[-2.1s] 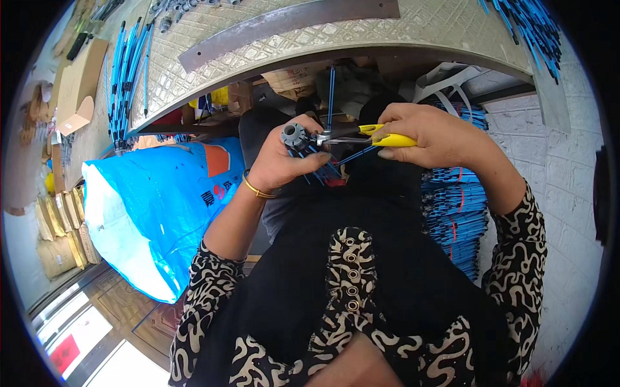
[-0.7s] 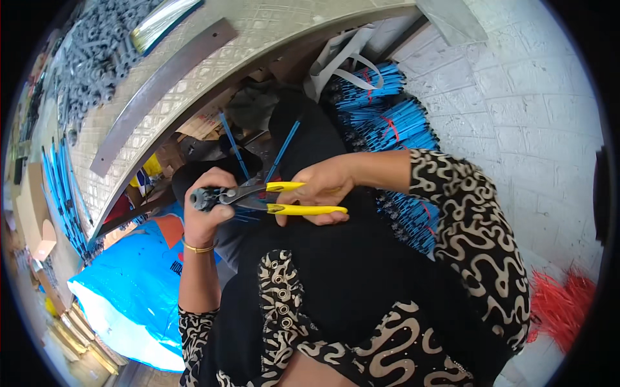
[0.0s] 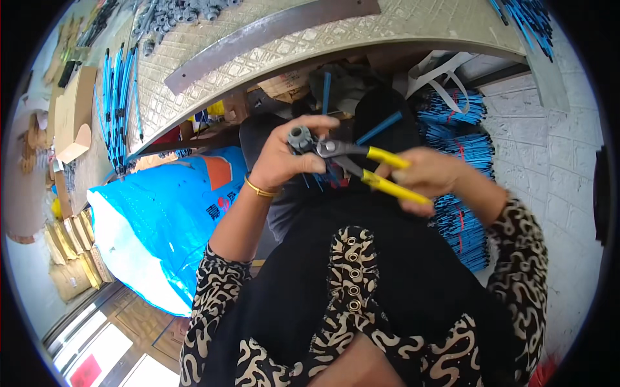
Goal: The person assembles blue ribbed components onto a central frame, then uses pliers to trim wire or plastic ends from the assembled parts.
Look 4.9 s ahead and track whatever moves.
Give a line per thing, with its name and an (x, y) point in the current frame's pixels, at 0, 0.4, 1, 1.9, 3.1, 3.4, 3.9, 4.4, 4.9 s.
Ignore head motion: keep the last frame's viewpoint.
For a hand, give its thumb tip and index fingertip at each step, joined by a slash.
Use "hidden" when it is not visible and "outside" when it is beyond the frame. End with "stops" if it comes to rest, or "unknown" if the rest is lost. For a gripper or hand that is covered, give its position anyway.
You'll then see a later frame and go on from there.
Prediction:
yellow-handled pliers: (370, 167) (368, 177) (361, 184) (359, 170) (371, 160) (369, 167) (366, 174) (358, 164) (354, 157)
blue rib assembly on a central frame: (323, 163) (326, 168) (325, 169) (314, 169) (324, 164) (322, 167) (319, 172) (320, 181) (318, 182)
left hand: (329, 167)/(328, 135) (333, 172)/(332, 139) (329, 174)/(332, 144) (314, 175)/(325, 137) (330, 180)/(333, 148) (329, 186)/(333, 152) (325, 189)/(332, 160) (323, 183)/(321, 158) (325, 178)/(321, 158)
right hand: (395, 181)/(373, 180) (394, 185)/(370, 186) (387, 189)/(377, 200) (379, 179)/(383, 199) (392, 164)/(393, 176) (392, 174)/(392, 188) (386, 184)/(386, 194) (381, 192)/(379, 190) (381, 184)/(383, 175)

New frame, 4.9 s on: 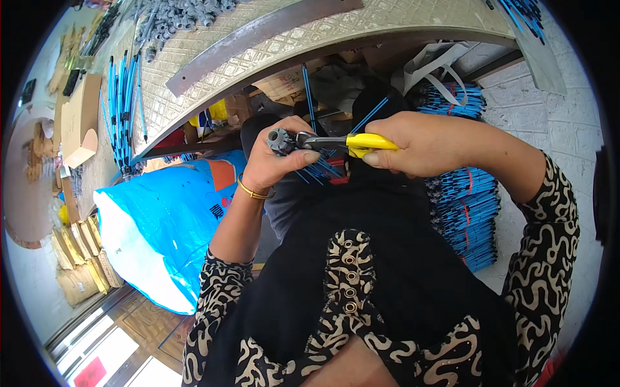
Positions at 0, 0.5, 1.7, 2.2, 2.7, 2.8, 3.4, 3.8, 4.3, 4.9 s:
yellow-handled pliers: (351, 144) (339, 140) (450, 5) stops
blue rib assembly on a central frame: (310, 164) (294, 158) (220, 165) (290, 210) (273, 261) (259, 266) (242, 186) (243, 195) (227, 187) (256, 121)
left hand: (316, 160)/(312, 140) (286, 153)/(293, 123) (175, 143)/(195, 118) (214, 181)/(234, 169) (238, 253)/(255, 258) (233, 258)/(247, 265) (215, 168)/(224, 179) (217, 169)/(225, 182) (188, 180)/(203, 159) (133, 2)/(131, 2)
right hand: (370, 160)/(374, 153) (358, 160)/(366, 146) (434, 112)/(429, 75) (283, 236)/(249, 204) (297, 275)/(266, 241) (282, 279)/(249, 234) (269, 193)/(251, 160) (265, 219)/(253, 198) (248, 195)/(245, 186) (255, 128)/(239, 131)

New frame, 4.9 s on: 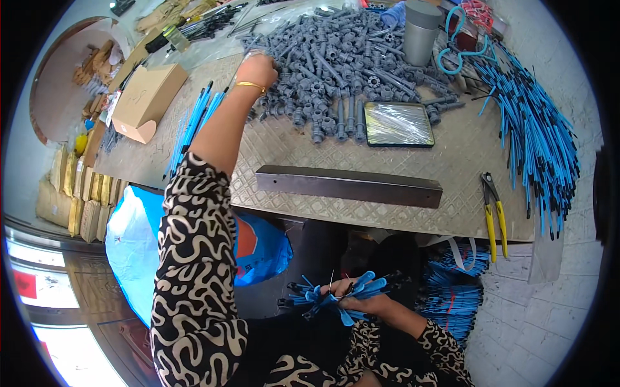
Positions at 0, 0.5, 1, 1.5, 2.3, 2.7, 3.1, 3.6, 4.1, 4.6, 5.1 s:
blue rib assembly on a central frame: (339, 295) (320, 326) (318, 327) (314, 327) (322, 327) (325, 325) (324, 326) (324, 326) (321, 333) (322, 335) (317, 288)
grey plastic notched hub: hidden (315, 299) (319, 319) (311, 325) (319, 323) (323, 320) (320, 322) (321, 322) (323, 333) (323, 335) (317, 288)
left hand: (274, 74)/(272, 68) (308, 307)/(315, 297) (311, 322)/(319, 316) (305, 328)/(314, 323) (319, 330)/(321, 319) (323, 329)/(326, 318) (318, 330)/(322, 319) (320, 331)/(322, 319) (312, 340)/(322, 326) (324, 335)/(335, 307) (325, 306)/(314, 284)
right hand: (339, 303)/(324, 292) (322, 333)/(321, 328) (319, 331)/(315, 319) (317, 330)/(316, 317) (321, 328)/(318, 316) (323, 328)/(322, 317) (332, 321)/(321, 309) (329, 327)/(322, 315) (323, 332)/(315, 321) (323, 336)/(317, 327) (313, 295)/(322, 278)

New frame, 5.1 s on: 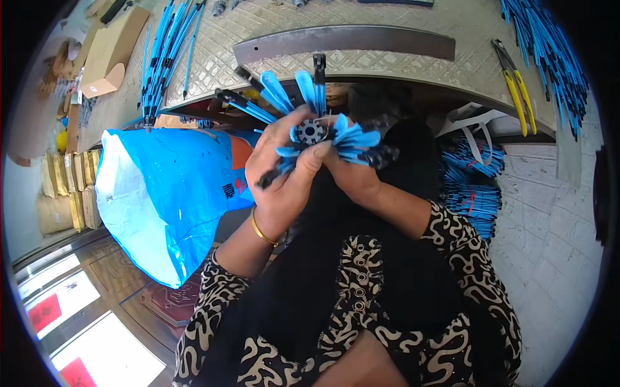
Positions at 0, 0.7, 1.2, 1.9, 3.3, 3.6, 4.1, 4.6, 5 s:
yellow-handled pliers: (513, 83) (513, 83) (513, 83) (513, 83) (374, 141) (374, 141) (381, 176) (380, 184) (376, 187)
blue rib assembly on a central frame: (310, 132) (306, 142) (311, 145) (342, 121) (296, 137) (305, 135) (313, 133) (312, 136) (300, 147)
grey plastic notched hub: (310, 132) (305, 138) (302, 142) (337, 125) (289, 137) (300, 137) (306, 135) (309, 139) (296, 149)
left hand: (326, 149)/(302, 117) (311, 158)/(313, 130) (320, 144)/(315, 137) (355, 136)/(353, 120) (322, 172)/(331, 126) (332, 168)/(340, 125) (335, 182)/(348, 141) (333, 182)/(345, 147) (317, 191)/(324, 156)
right hand: (309, 152)/(317, 124) (321, 164)/(321, 158) (324, 151)/(324, 142) (365, 122)/(364, 130) (406, 161)/(379, 131) (409, 160)/(381, 130) (408, 191)/(396, 180) (423, 204)/(389, 164) (395, 220)/(357, 192)

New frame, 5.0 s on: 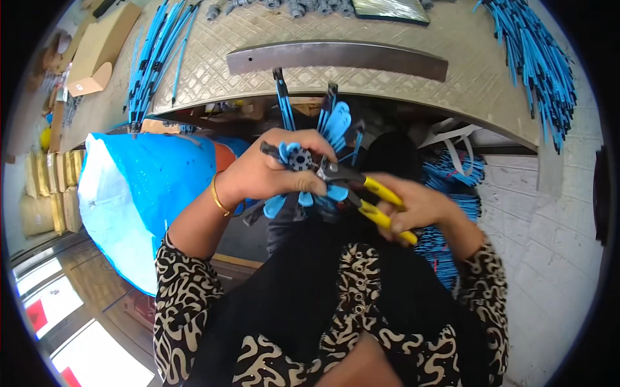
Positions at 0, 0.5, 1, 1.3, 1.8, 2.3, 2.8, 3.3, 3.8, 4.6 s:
yellow-handled pliers: (366, 196) (358, 179) (364, 204) (369, 198) (366, 220) (369, 201) (383, 189) (368, 171) (498, 104) (495, 97)
blue rib assembly on a central frame: (304, 158) (295, 161) (303, 172) (302, 171) (301, 184) (303, 166) (330, 156) (307, 145) (166, 45) (161, 55)
grey plastic notched hub: (300, 160) (292, 162) (315, 171) (317, 172) (318, 206) (323, 176) (320, 181) (308, 166) hidden hidden
left hand: (321, 200)/(327, 167) (316, 201)/(325, 168) (332, 210)/(352, 173) (337, 211)/(355, 172) (334, 244)/(356, 207) (341, 218)/(357, 183) (327, 211)/(341, 173) (332, 201)/(345, 164) outside (166, 48)/(140, 21)
right hand: (390, 227)/(353, 202) (383, 218)/(361, 183) (392, 208)/(388, 224) (399, 203)/(394, 218) (395, 238)/(391, 245) (394, 217)/(395, 226) (393, 224)/(405, 209) (389, 208)/(398, 198) (506, 144)/(512, 135) (496, 111)/(504, 106)

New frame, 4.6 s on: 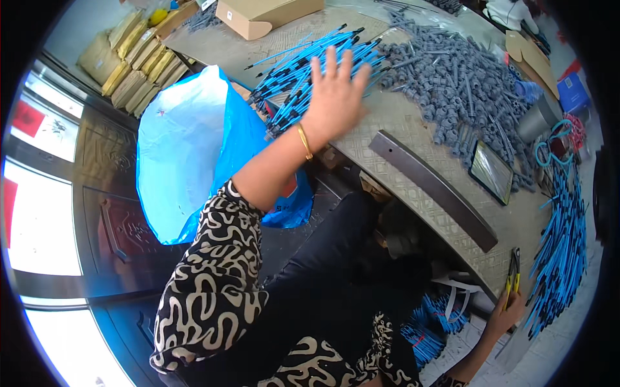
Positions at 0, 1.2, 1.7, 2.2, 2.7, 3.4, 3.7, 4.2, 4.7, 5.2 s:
blue folding rib with black joints: hidden (561, 237) (519, 291) (538, 294) (531, 322) (488, 303) (486, 295) (482, 294) (482, 283) (486, 294)
blue folding rib with black joints: hidden hidden hidden hidden hidden (563, 263) (565, 255) (556, 281) (522, 301) (498, 309)
left hand: (367, 105)/(373, 66) (513, 217)/(515, 204) (543, 247)/(535, 269) (551, 259)/(553, 261) (534, 312)/(542, 312) (506, 291)/(513, 277) (505, 282)/(511, 269) (503, 283)/(508, 271) (508, 255)/(513, 247) (512, 275)/(514, 269)
right hand: (506, 293)/(513, 292) (551, 293)/(547, 290) (517, 336)/(522, 329) (519, 334)/(523, 324) (567, 267)/(568, 267) (561, 272)/(560, 272) (567, 269)/(564, 267) (547, 306)/(542, 309) (502, 346)/(490, 355) (477, 346)/(467, 354)

